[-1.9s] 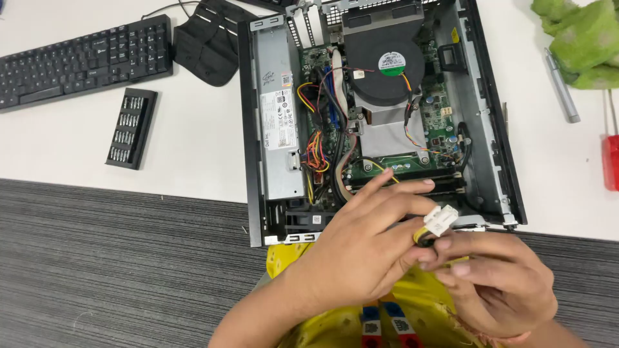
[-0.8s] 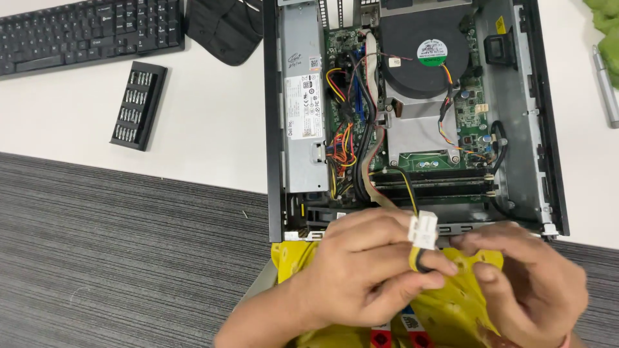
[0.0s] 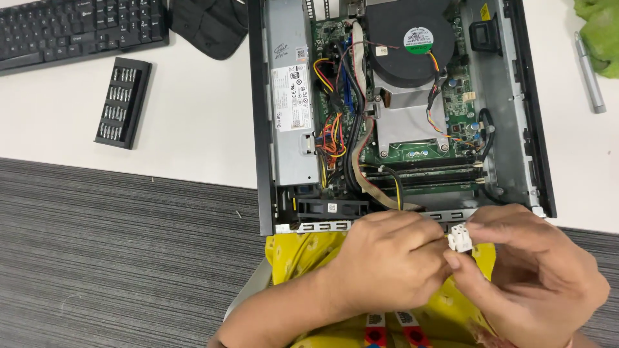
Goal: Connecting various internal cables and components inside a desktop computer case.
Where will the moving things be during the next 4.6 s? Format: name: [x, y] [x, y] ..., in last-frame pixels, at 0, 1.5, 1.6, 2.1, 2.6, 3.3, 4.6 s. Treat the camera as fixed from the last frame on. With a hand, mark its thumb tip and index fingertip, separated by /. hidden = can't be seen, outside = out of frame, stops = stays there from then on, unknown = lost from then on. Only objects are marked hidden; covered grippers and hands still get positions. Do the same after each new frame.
yellow and black power cable with white connector: [459, 239] [467, 258] [466, 259] [465, 245] [456, 251] [441, 249] [522, 66]
left hand: [449, 266]/[429, 263] [452, 268]/[451, 247] [452, 263]/[462, 252] [448, 262]/[455, 250] [451, 263]/[440, 245] [449, 266]/[429, 251] [306, 220]/[296, 193]
right hand: [451, 252]/[479, 219] [491, 240]/[475, 250] [490, 238]/[472, 244] [478, 250]/[484, 237] [445, 256]/[480, 244] [444, 237]/[457, 234] [544, 67]/[553, 45]

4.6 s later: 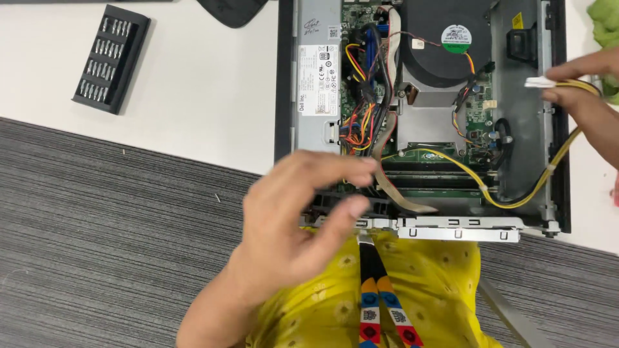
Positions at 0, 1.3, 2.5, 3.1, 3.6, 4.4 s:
yellow and black power cable with white connector: [542, 83] [535, 189] [494, 113] stops
left hand: [361, 197]/[358, 168] [279, 108]/[274, 77] [274, 84]/[280, 73] [273, 85]/[278, 83] stops
right hand: [562, 86]/[571, 68] [522, 126]/[523, 123] [565, 17]/[559, 20] [535, 46]/[536, 40] [520, 51]/[524, 46] [539, 70]/[544, 66]

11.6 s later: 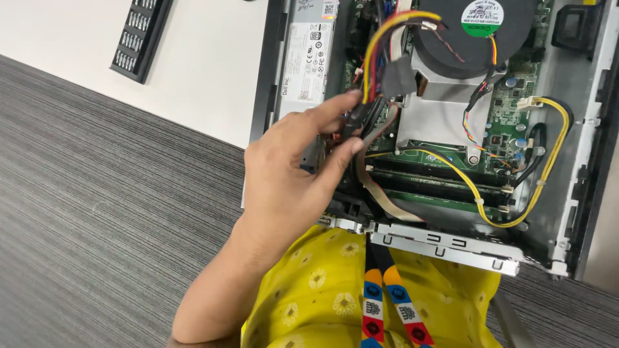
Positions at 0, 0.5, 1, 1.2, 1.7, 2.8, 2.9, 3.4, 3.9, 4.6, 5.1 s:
black SATA power connector with red, yellow and black wires: [389, 72] [274, 98] [385, 155] [384, 149] [258, 146] [289, 126] [329, 141] [356, 79] [316, 97] [304, 102] [301, 107]
left hand: [355, 143]/[349, 92] [302, 138]/[296, 110] [359, 179]/[352, 147] [358, 180]/[353, 146] [246, 135]/[278, 138] [325, 146]/[324, 124] [343, 168]/[343, 155] [328, 132]/[317, 111] [291, 154]/[279, 135] [285, 152]/[277, 130] [287, 153]/[279, 137]

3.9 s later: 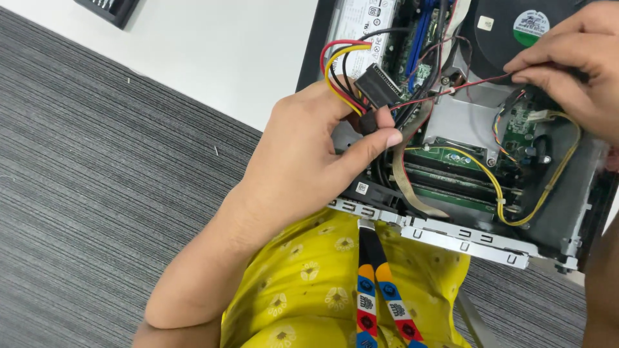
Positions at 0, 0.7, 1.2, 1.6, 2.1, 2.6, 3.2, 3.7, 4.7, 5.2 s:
black SATA power connector with red, yellow and black wires: [372, 87] [369, 89] [367, 93] [372, 98] [379, 97] [375, 97] [373, 103] [394, 120] [381, 210] [372, 220]
left hand: [393, 139]/[379, 117] [388, 136]/[379, 112] [389, 138]/[379, 119] [393, 142]/[383, 124] [401, 141]/[385, 127] [395, 138]/[385, 119] [399, 145]/[395, 123] [408, 159]/[411, 136] [406, 213]/[395, 188] [398, 205]/[391, 200]
right hand: [521, 80]/[516, 65] [451, 118]/[448, 104] [430, 137]/[432, 118] [450, 142]/[437, 128] [465, 181]/[450, 168] [462, 180]/[449, 165] [544, 101]/[533, 81] [518, 122]/[518, 91] [426, 251]/[404, 225] [422, 262]/[405, 242]

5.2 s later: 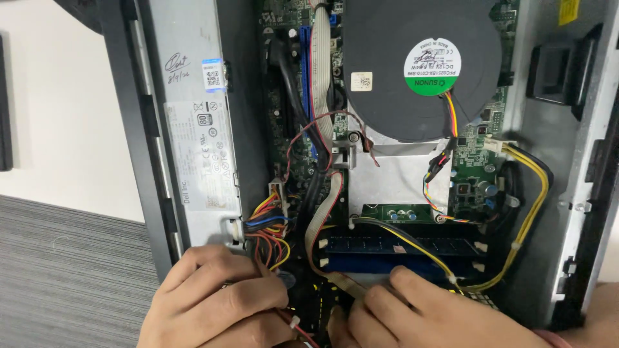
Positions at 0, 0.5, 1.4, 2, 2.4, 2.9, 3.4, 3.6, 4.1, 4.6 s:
yellow and black power cable with white connector: [497, 146] [497, 146] [497, 146] [497, 146] [505, 131] [497, 137] [507, 113] stops
black SATA power connector with red, yellow and black wires: [288, 321] [280, 325] [252, 334] [219, 232] [222, 230] [200, 222] [199, 206] [195, 204] [187, 205] [183, 205]
left hand: [292, 331]/[278, 331] [296, 336]/[266, 326] [280, 342]/[270, 303] [265, 278]/[251, 249] [259, 279]/[245, 249] [246, 275]/[228, 250] [245, 262]/[227, 236] [243, 259]/[223, 236] [239, 263]/[220, 237] [238, 262]/[218, 238]
right hand: [380, 331]/[357, 308] [363, 339]/[347, 315] [367, 337]/[362, 307] [531, 111]/[544, 86] [531, 122]/[535, 112] [511, 123]/[521, 116] [480, 188]/[493, 181] [486, 190]/[487, 181] [496, 185]/[512, 181] [500, 182]/[500, 170]

